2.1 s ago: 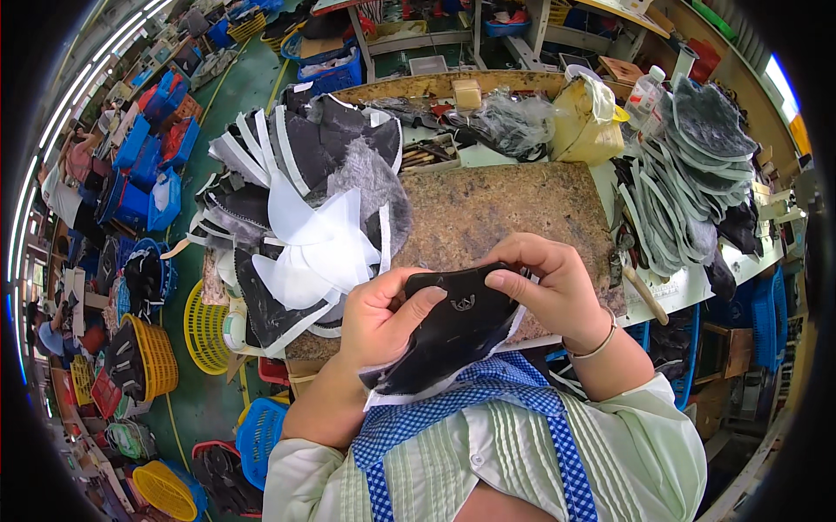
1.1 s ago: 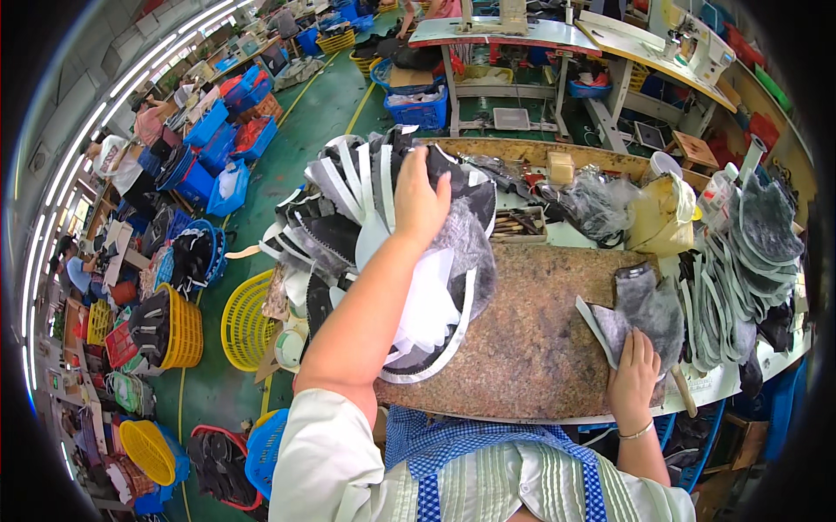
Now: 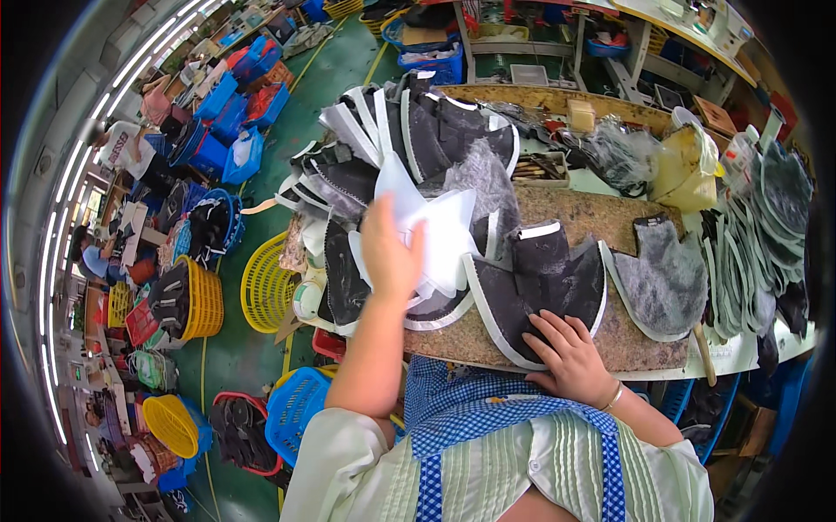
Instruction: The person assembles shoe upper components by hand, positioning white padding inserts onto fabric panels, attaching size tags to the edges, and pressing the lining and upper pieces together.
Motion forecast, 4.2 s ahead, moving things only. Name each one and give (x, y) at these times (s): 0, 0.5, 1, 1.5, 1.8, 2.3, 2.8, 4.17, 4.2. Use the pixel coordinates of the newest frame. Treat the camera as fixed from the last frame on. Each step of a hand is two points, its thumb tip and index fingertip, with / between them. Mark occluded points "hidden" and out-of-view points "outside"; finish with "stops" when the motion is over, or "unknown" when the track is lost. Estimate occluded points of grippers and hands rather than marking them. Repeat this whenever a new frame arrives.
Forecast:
black shoe upper with smooth grey lining: (536, 295) (534, 291) (547, 267) (543, 290) (546, 284) (551, 305) (556, 256) (537, 347) (540, 342)
white crescent padding insert: (431, 235) (445, 230) (537, 294) (541, 334) (539, 330) (540, 350) (534, 371) hidden hidden
left hand: (427, 225)/(397, 201) (446, 214)/(423, 177) (513, 294)/(505, 281) (510, 331)/(499, 305) (513, 311)/(505, 287) (519, 278)/(523, 262) (523, 281)/(530, 274) (511, 276)/(510, 264) (503, 269)/(501, 254)
right hand: (536, 380)/(532, 338) (532, 375)/(527, 330) (571, 319)/(567, 301) (562, 351)/(593, 303) (578, 344)/(576, 322) (564, 273)/(570, 257) (576, 293)/(572, 284) (571, 275)/(571, 268) (573, 272)/(577, 260)

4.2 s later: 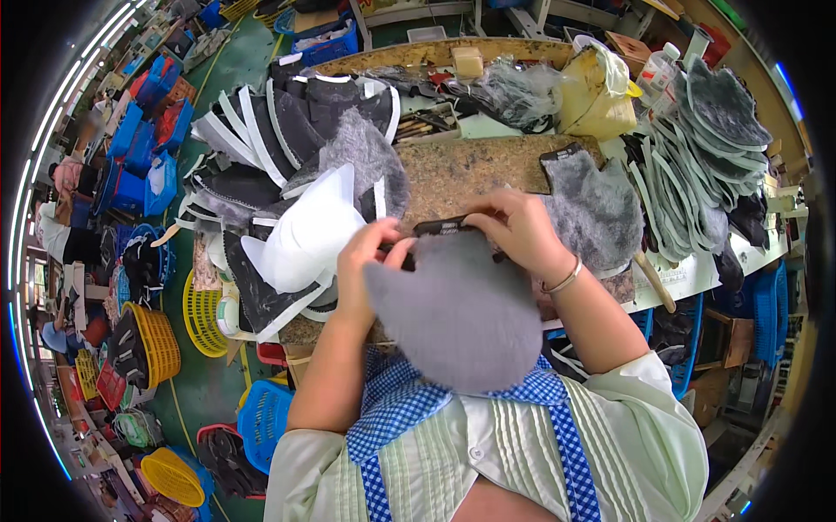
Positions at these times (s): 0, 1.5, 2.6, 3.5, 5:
black shoe upper with smooth grey lining: (457, 307) (455, 288) (449, 327) (615, 192) (615, 200)
black shoe upper with purple-grey fur lining: hidden (326, 113) (326, 113) (337, 114) (462, 265)
left hand: (401, 238)/(395, 223) (441, 357)/(439, 305) (427, 275)/(441, 265) (338, 88)/(320, 87) (345, 251)/(342, 240)
right hand: (478, 225)/(480, 211) (464, 247)/(481, 205) (496, 256)/(486, 225) (577, 241)/(599, 207) (461, 345)/(448, 299)

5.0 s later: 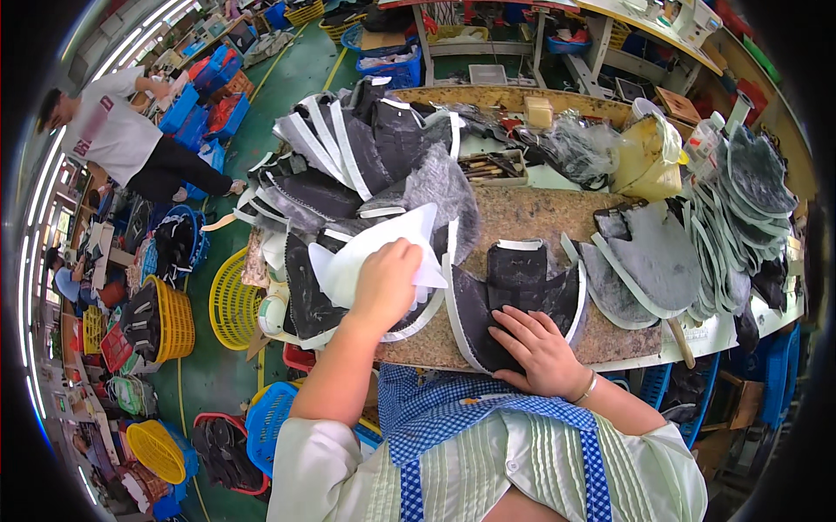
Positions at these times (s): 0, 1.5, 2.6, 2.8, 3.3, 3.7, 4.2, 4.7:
black shoe upper with purple-grey fur lining: (516, 300) (521, 290) (512, 309) (518, 307) (518, 296) (509, 375) (517, 379) (525, 383)
white crescent padding insert: (385, 251) (523, 338) (540, 364) (552, 365) (545, 372) hidden hidden hidden
left hand: (407, 271)/(408, 260) (468, 333)/(451, 294) (485, 274)/(483, 256) (472, 260)/(470, 249) (474, 258)/(478, 248) (507, 318)/(505, 309) (503, 297)/(505, 291) (515, 304)/(506, 312)
right hand: (502, 374)/(498, 330) (554, 340)/(554, 330) (525, 278)/(538, 269) (538, 273)/(542, 275) (535, 280)/(537, 272) (551, 307)/(550, 292) (544, 311)/(551, 293) (536, 312)/(543, 297)

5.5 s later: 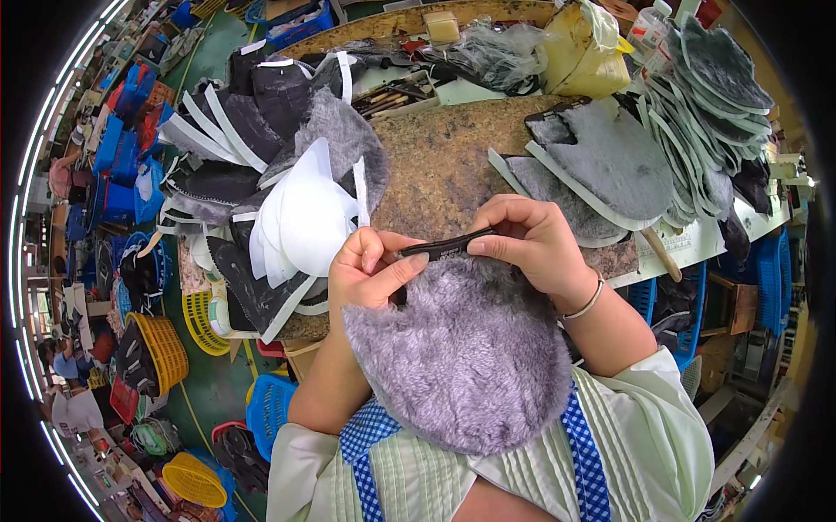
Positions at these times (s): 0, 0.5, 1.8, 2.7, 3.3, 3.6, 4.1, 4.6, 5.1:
black shoe upper with purple-grey fur lining: (464, 350) (459, 266) (441, 268) (440, 307) (430, 272) (628, 152) (652, 160) stops
white crescent padding insert: (320, 211) (320, 211) (320, 211) (320, 211) (320, 211) (320, 211) (320, 211) (351, 219) (551, 112)
stack of white padding inserts: (304, 217) (304, 217) (304, 217) (304, 217) (304, 217) (304, 217) (318, 223) (336, 223) (425, 97)
left hand: (421, 259)/(372, 265) (381, 210)/(376, 205) (431, 313)/(409, 261) (413, 254)/(426, 229) (385, 217)/(397, 201) (320, 156)/(313, 146) (286, 236)/(247, 217) (313, 225)/(307, 211) (367, 151)/(328, 115)
right hand: (474, 248)/(474, 234) (479, 193)/(479, 162) (445, 225)/(451, 181) (479, 215)/(461, 221) (491, 236)/(481, 188) (655, 197)/(663, 168) (510, 207)/(514, 169) (385, 269)/(357, 212) (576, 133)/(566, 117)

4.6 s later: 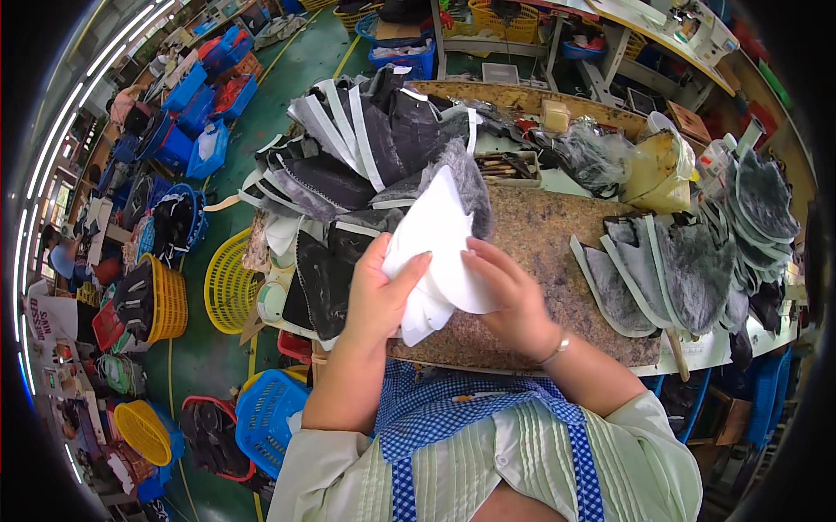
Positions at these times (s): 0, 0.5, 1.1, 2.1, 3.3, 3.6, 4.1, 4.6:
black shoe upper with purple-grey fur lining: (464, 202) (464, 202) (426, 256) (505, 308) (504, 306) (505, 305) (517, 318) (497, 387)
white crescent padding insert: (457, 261) (627, 220) (617, 252) (504, 374) (500, 362) (488, 360) (504, 368) hidden
stack of white padding inserts: (431, 258) (531, 176) stops
left hand: (431, 255)/(424, 241) (484, 208)/(463, 165) (352, 255)/(336, 222) (469, 357)/(471, 325) (460, 352)/(469, 340) (487, 277)/(471, 259) (497, 287)/(499, 276) (491, 310)/(490, 301)
right hand: (469, 313)/(469, 258) (642, 242)/(637, 226) (648, 287)/(650, 261) (527, 346)/(532, 325) (549, 328)/(548, 311) (531, 270)/(536, 263) (540, 291)/(536, 280) (551, 308)/(545, 310)

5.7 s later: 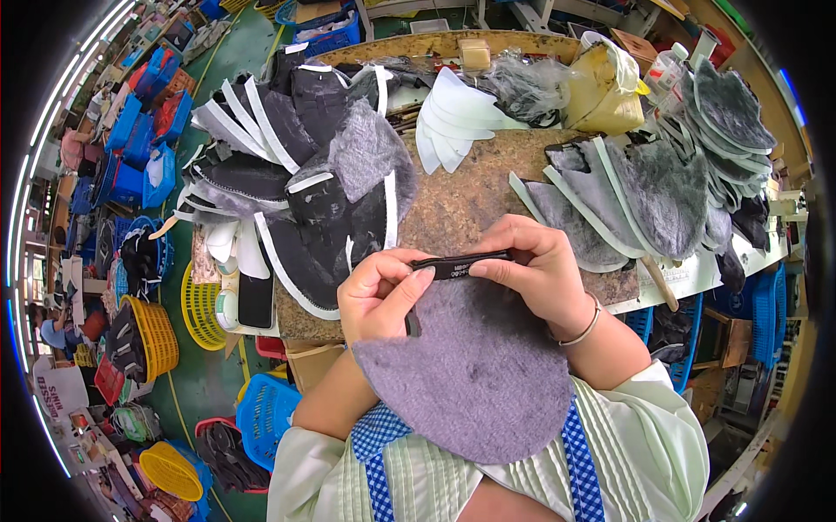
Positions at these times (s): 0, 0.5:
left hand: (426, 272)/(415, 277) (427, 273)/(421, 249)

